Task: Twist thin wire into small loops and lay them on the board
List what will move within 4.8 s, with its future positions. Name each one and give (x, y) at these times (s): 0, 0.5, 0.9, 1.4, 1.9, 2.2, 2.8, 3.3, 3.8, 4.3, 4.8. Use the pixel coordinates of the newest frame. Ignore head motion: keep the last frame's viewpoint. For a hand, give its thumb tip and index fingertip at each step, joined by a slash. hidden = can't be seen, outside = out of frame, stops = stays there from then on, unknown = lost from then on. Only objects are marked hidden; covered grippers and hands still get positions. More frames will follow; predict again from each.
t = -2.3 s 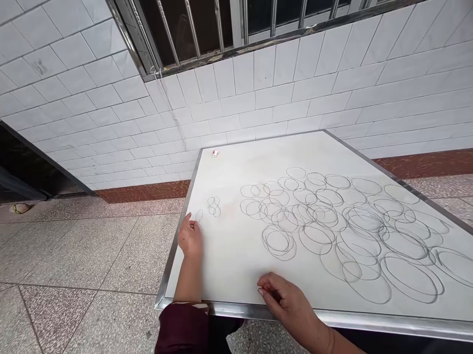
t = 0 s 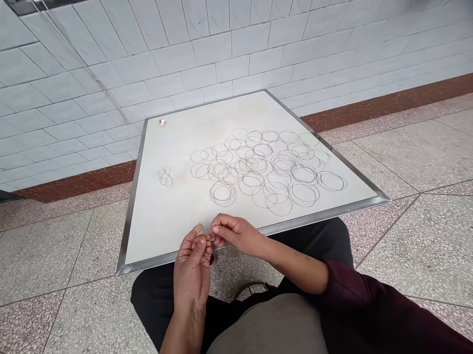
thin silver wire loop: (209, 236) (219, 230) (220, 231) (218, 229) (219, 230) (218, 231) (221, 234) stops
left hand: (204, 237)/(198, 229) (215, 236)/(203, 223) (212, 235)/(200, 225) (215, 231)/(209, 224) (219, 234)/(212, 223) (220, 236)/(211, 223) (222, 238)/(215, 224) (225, 243)/(217, 224) (225, 240)/(217, 223) (227, 242)/(214, 222) (227, 245)/(217, 224)
right hand: (211, 228)/(213, 236) (221, 226)/(222, 235) (223, 229)/(224, 239) (222, 233)/(221, 235) (224, 237)/(217, 230) (224, 240)/(219, 235) (225, 242)/(224, 244) (228, 247)/(220, 243) (231, 246)/(226, 242) (230, 241)/(225, 240) (229, 246)/(225, 245)

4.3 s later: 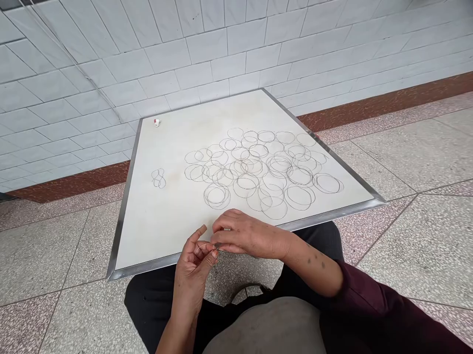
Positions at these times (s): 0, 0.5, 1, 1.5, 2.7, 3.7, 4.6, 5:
thin silver wire loop: (214, 241) (214, 242) (211, 233) (208, 236) (205, 240) (200, 245) stops
left hand: (217, 249)/(206, 227) (218, 253)/(208, 230) (211, 245)/(201, 227) (201, 244)/(198, 230) (208, 242)/(199, 230) (201, 241)/(191, 231) (201, 241)/(193, 233) (202, 241)/(195, 233)
right hand: (220, 249)/(215, 247) (219, 253)/(215, 253) (212, 242)/(216, 226) (213, 240)/(215, 244) (207, 241)/(210, 242) (208, 249)/(205, 250) (211, 246)/(201, 250) (212, 249)/(201, 253)

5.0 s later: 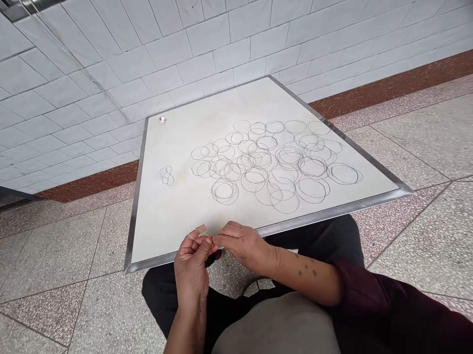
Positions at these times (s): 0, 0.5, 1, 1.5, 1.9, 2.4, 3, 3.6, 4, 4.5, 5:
thin silver wire loop: (210, 238) (211, 237) (211, 237) (210, 236) (209, 234) (210, 235) (210, 243) (212, 255) (216, 261) stops
left hand: (211, 237)/(204, 229) (211, 235)/(204, 228) (211, 236)/(204, 226) (212, 234)/(205, 225) (212, 233)/(203, 224) (212, 233)/(204, 223) (206, 235)/(189, 219) (216, 254)/(196, 224) (222, 264)/(200, 229) (220, 260)/(201, 230) (220, 261)/(205, 232)
right hand: (222, 245)/(210, 249) (221, 240)/(215, 241) (219, 238)/(214, 240) (218, 238)/(211, 239) (219, 235)/(209, 236) (219, 237)/(212, 234) (214, 242)/(212, 237) (217, 254)/(212, 245) (221, 268)/(219, 261) (219, 258)/(219, 257) (220, 259)/(222, 258)

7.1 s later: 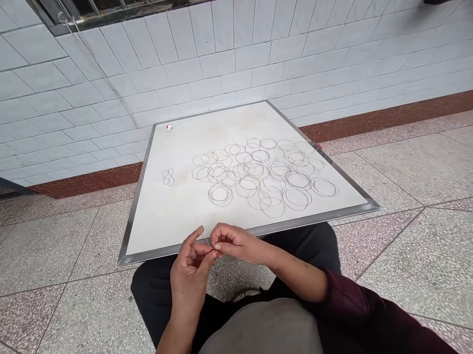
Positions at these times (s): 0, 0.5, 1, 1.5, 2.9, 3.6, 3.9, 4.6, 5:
thin silver wire loop: (213, 245) (214, 240) (211, 247) (210, 246) (204, 244) stops
left hand: (217, 249)/(203, 228) (219, 255)/(206, 230) (207, 249)/(205, 234) (211, 249)/(208, 235) (211, 248)/(201, 232) (213, 251)/(201, 232) (208, 249)/(197, 233) (203, 243)/(194, 234) (204, 240)/(195, 233)
right hand: (214, 246)/(214, 248) (215, 238)/(216, 242) (214, 245)/(215, 248) (215, 251)/(216, 254) (214, 253)/(196, 233) (213, 256)/(197, 242) (210, 261)/(207, 249) (207, 251)/(207, 251) (211, 247)/(209, 249)

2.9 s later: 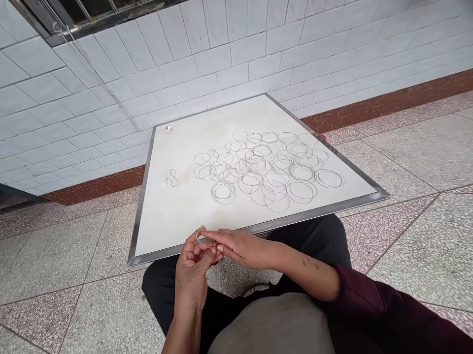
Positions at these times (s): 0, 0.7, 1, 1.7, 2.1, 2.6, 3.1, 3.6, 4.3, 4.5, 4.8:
left hand: (216, 246)/(205, 230) (217, 249)/(205, 230) (212, 246)/(202, 232) (207, 241)/(198, 233) (209, 238)/(199, 232) (211, 237)/(201, 230) (210, 240)/(200, 231) (218, 246)/(205, 228) stops
right hand: (220, 251)/(200, 232) (219, 253)/(202, 241) (216, 258)/(212, 247) (213, 249)/(212, 249) (216, 244)/(214, 247) (217, 242)/(217, 245) (215, 250)/(212, 244) (215, 241)/(213, 242) (214, 241)/(216, 242) stops

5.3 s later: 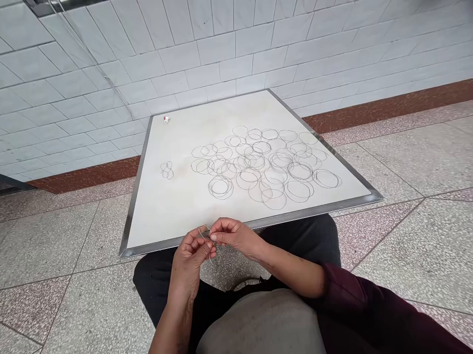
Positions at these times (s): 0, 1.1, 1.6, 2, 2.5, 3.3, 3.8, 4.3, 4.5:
thin silver wire loop: (209, 239) (209, 241) (206, 243) (201, 238) (200, 243) (202, 249) (208, 245) (210, 237) (209, 236)
left hand: (214, 240)/(208, 227) (214, 244)/(203, 227) (211, 243)/(199, 226) (207, 243)/(196, 226) (205, 246)/(197, 231) (209, 255)/(195, 232) (214, 255)/(197, 230) (212, 249)/(191, 228) (208, 248)/(190, 229)
right hand: (211, 237)/(212, 236) (210, 242)/(211, 241) (208, 246)/(211, 245) (201, 243)/(207, 242) (200, 249)/(208, 247) (204, 259)/(209, 255) (207, 251)/(210, 249) (209, 240)/(211, 240) (209, 239)/(211, 239)

